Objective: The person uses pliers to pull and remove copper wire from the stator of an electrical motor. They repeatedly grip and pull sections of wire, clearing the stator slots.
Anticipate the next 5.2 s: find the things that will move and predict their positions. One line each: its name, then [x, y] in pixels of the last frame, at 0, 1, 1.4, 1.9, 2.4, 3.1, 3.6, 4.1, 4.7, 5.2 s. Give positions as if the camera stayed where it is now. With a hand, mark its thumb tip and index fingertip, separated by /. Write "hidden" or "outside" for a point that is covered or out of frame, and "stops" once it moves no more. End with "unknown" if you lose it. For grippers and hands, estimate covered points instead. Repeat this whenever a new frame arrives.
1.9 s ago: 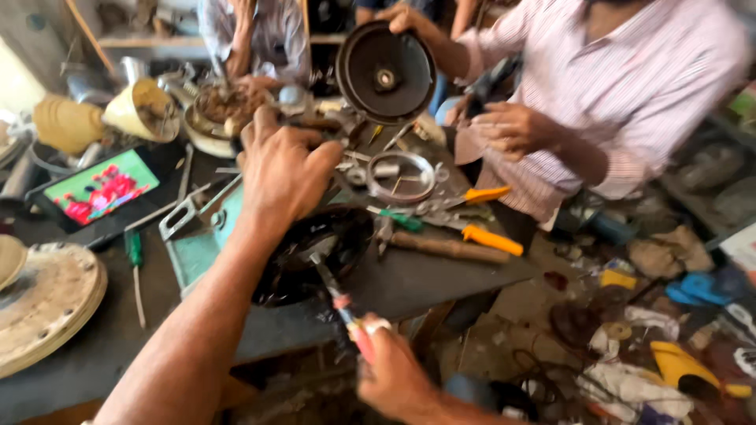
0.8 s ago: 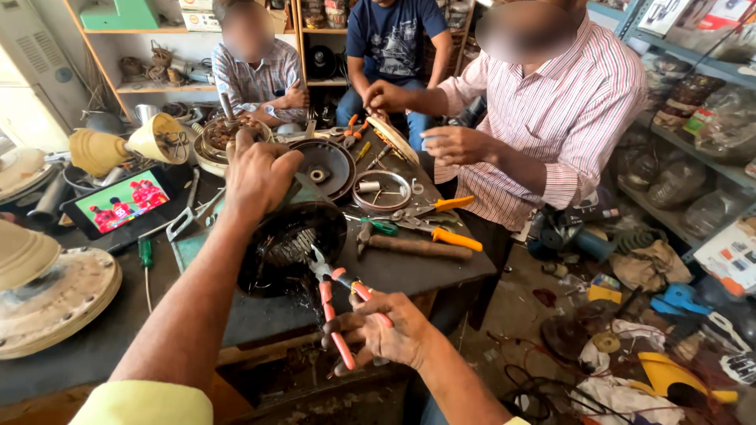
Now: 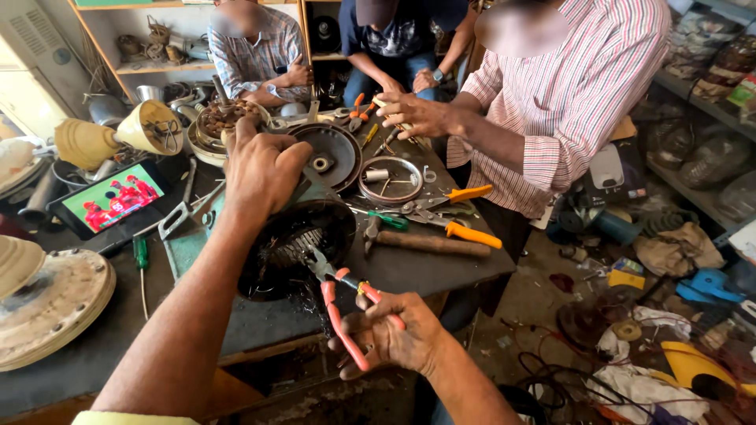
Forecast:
red-handled pliers: [341, 294] [330, 317] [337, 307] [358, 342] [369, 347] [386, 300] [423, 272] [411, 251] [406, 247] [396, 241]
green motor housing with stator: [287, 230] [292, 227] [292, 228] [293, 239] [300, 235] [295, 223] [276, 223] [306, 235] [314, 221] [301, 222]
left hand: [304, 150]/[302, 143] [322, 144]/[320, 146] [310, 146]/[310, 134] [348, 165]/[339, 157] [348, 159]/[344, 148] [341, 151]/[338, 145] [320, 154]/[314, 145] [315, 174]/[309, 161] [307, 177]/[307, 172] [317, 165]/[314, 154]
right hand: [375, 311]/[363, 308] [344, 348]/[363, 325] [342, 368]/[348, 354] [376, 396]/[375, 372] [386, 392]/[392, 355] [409, 351]/[401, 318] [448, 308]/[452, 292] [416, 278]/[428, 266] [415, 275]/[424, 266] [370, 143]/[363, 94]

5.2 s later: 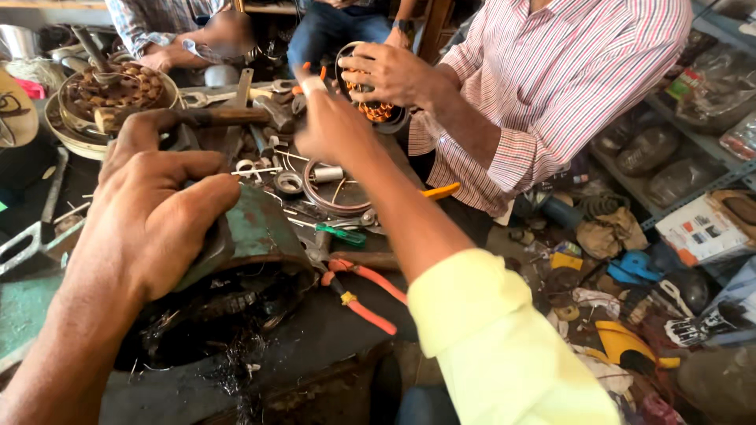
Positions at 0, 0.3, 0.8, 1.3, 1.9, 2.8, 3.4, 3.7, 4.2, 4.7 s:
red-handled pliers: [346, 280] [346, 280] [346, 280] [349, 281] [392, 314] [253, 349] [254, 335] [268, 333] [277, 346] [262, 358]
green motor housing with stator: [207, 272] [223, 265] [209, 271] [200, 277] [205, 274] [212, 282] [210, 274] [210, 272] [193, 278] [200, 279]
left hand: [228, 187]/[227, 164] [233, 189]/[236, 167] [227, 187]/[226, 160] [245, 157]/[231, 139] [252, 163]/[249, 143] [263, 168]/[257, 148] [262, 169]/[252, 148] [256, 166]/[250, 144] [245, 166]/[237, 145] [242, 166]/[236, 146]
right hand: [315, 135]/[305, 69] [289, 88]/[297, 14] [323, 176]/[324, 141] [349, 318]/[370, 283] [402, 348]/[417, 320] [305, 316]/[259, 317] [301, 309]/[243, 310] [266, 373]/[261, 321] [300, 414]/[292, 364] [319, 365]/[270, 345]

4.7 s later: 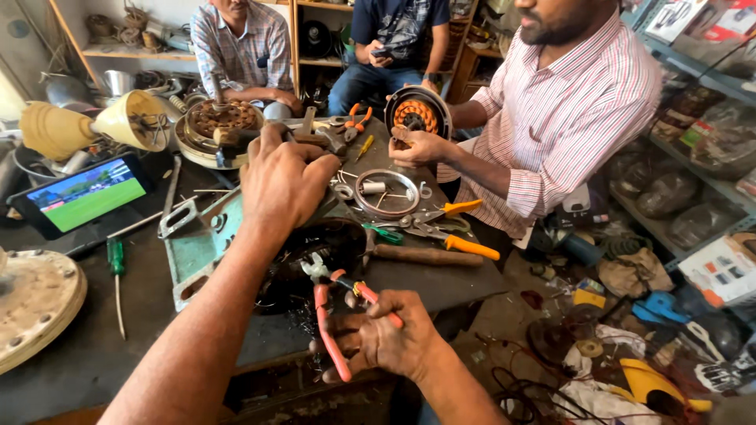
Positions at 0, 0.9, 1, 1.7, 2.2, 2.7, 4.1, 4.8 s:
red-handled pliers: [338, 297] [340, 323] [344, 321] [346, 334] [369, 365] [313, 287] [350, 311] [339, 297]
right hand: [377, 311]/[339, 296] [350, 382]/[348, 333] [370, 358]/[340, 325] [371, 365]/[349, 348] [405, 389]/[377, 368] [341, 281]/[305, 275] [387, 332]/[364, 326] [357, 316]/[353, 318]

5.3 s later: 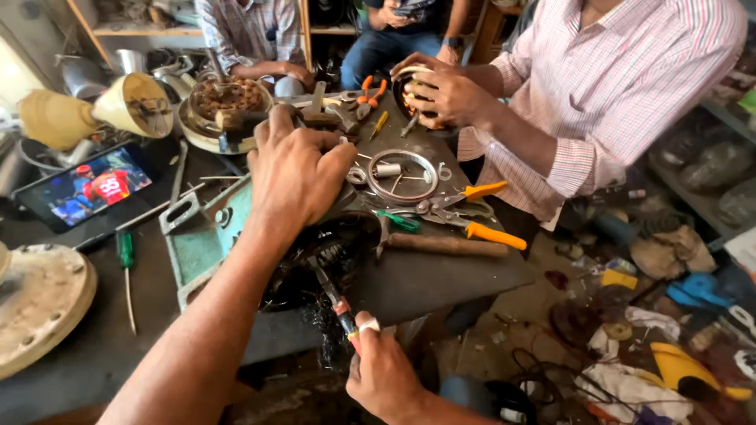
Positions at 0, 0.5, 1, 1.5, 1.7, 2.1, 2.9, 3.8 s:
red-handled pliers: [343, 309] [345, 311] [344, 314] [354, 340] [354, 350] [386, 382] [440, 239] [437, 240]
green motor housing with stator: [301, 238] [301, 250] [292, 250] [290, 236] [297, 239] [289, 241] [286, 246] [286, 247]
left hand: [346, 148]/[340, 134] [322, 142]/[328, 126] [329, 147]/[325, 133] [360, 145]/[349, 136] [368, 151]/[359, 140] [359, 149]/[352, 140] [344, 140]/[334, 127] [341, 138]/[330, 126]
right hand: [355, 349]/[359, 308] [359, 345]/[353, 317] [360, 324]/[349, 315] [371, 370]/[368, 347] [371, 378]/[366, 355] [401, 373]/[394, 353] [418, 284]/[452, 248] [348, 303]/[359, 291]

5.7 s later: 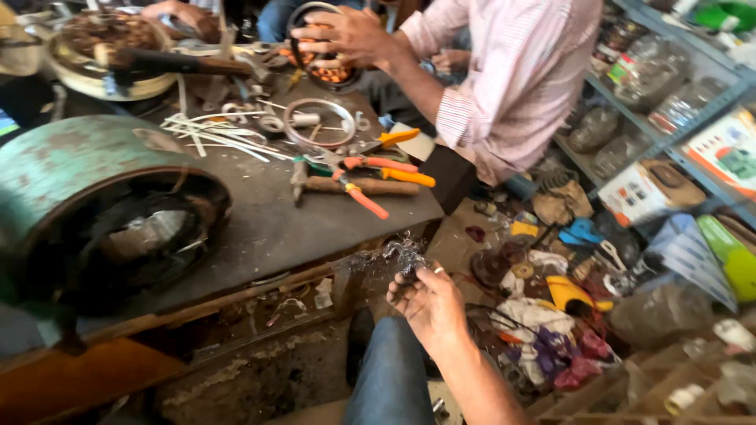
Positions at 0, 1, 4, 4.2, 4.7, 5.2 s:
green motor housing with stator: [106, 207] [106, 207] hidden [189, 213] [175, 187] [172, 175]
tangle of blackened copper wire: [402, 257] [349, 292] hidden hidden hidden hidden
left hand: [108, 204]/[67, 176] [314, 320]/[313, 309] unknown
right hand: [423, 270]/[418, 267] [395, 289]/[395, 264] [478, 240]/[480, 225] [400, 225]/[412, 203] [364, 207]/[365, 197] [361, 211]/[362, 200]

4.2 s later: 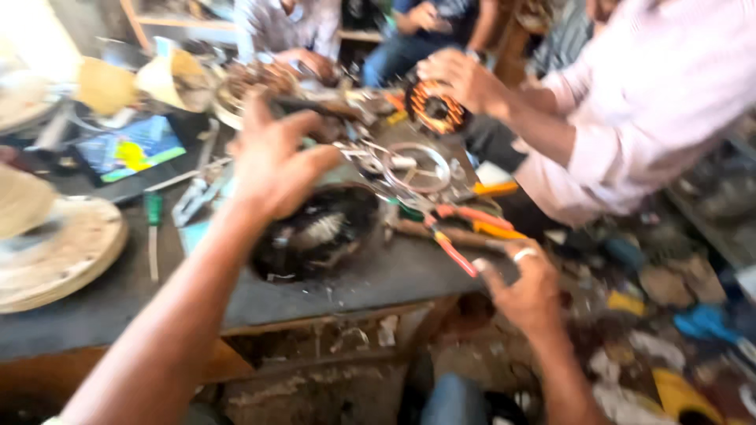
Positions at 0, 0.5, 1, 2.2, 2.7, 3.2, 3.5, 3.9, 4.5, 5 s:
red-handled pliers: [449, 224] [432, 210] [431, 204] [436, 208] [438, 216] [441, 212] [441, 213] [441, 209] [444, 208] [438, 208]
green motor housing with stator: [301, 213] [306, 195] [309, 188] [270, 219] [319, 192] [312, 183] [319, 190] [310, 195] [308, 183] [322, 186]
left hand: [328, 157]/[320, 134] [365, 136]/[352, 111] [388, 142]/[383, 116] [330, 182]/[292, 136] [336, 98]/[311, 92] [334, 95]/[323, 116] [342, 107]/[316, 120] [325, 123]/[296, 124] [297, 101]/[301, 128] [321, 105]/[301, 128]
right hand: [479, 263]/[495, 242] [443, 237]/[447, 228] [439, 241]/[443, 230] [441, 243]/[441, 230] stops

